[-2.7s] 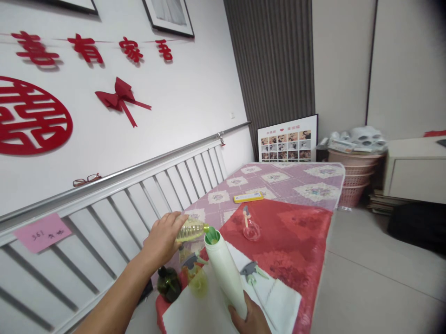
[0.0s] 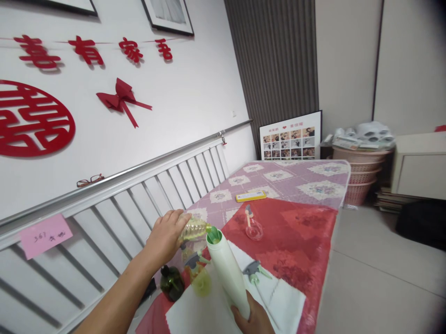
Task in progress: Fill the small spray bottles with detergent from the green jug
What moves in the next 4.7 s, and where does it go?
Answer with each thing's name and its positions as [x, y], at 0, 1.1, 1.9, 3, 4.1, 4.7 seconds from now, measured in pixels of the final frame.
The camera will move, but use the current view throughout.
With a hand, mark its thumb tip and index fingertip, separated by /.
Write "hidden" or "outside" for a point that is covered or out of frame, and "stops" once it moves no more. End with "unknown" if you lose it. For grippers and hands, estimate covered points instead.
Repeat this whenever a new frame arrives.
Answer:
translucent yellow ribbed bottle: [190, 228] [191, 227] [192, 225] [196, 224] hidden [205, 316]
left hand: [178, 237]/[190, 215] [177, 235]/[191, 215] [177, 234]/[193, 213] [179, 229]/[201, 213] unknown
right hand: [235, 305]/[231, 288] [235, 306]/[230, 289] [234, 305]/[231, 289] [234, 306]/[231, 289] [235, 310]/[231, 297] [252, 277]/[253, 273]

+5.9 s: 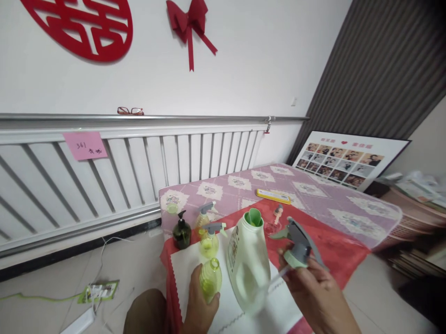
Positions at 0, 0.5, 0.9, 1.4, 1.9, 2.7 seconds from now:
grey and green trigger spray head: [298, 244] [234, 238] [216, 244] [218, 251] [218, 257] [220, 258]
right hand: [292, 259]/[286, 248] [224, 250]/[225, 239] [212, 259]/[211, 249] [213, 264]/[211, 254] [215, 269]/[211, 258] [213, 269]/[212, 258]

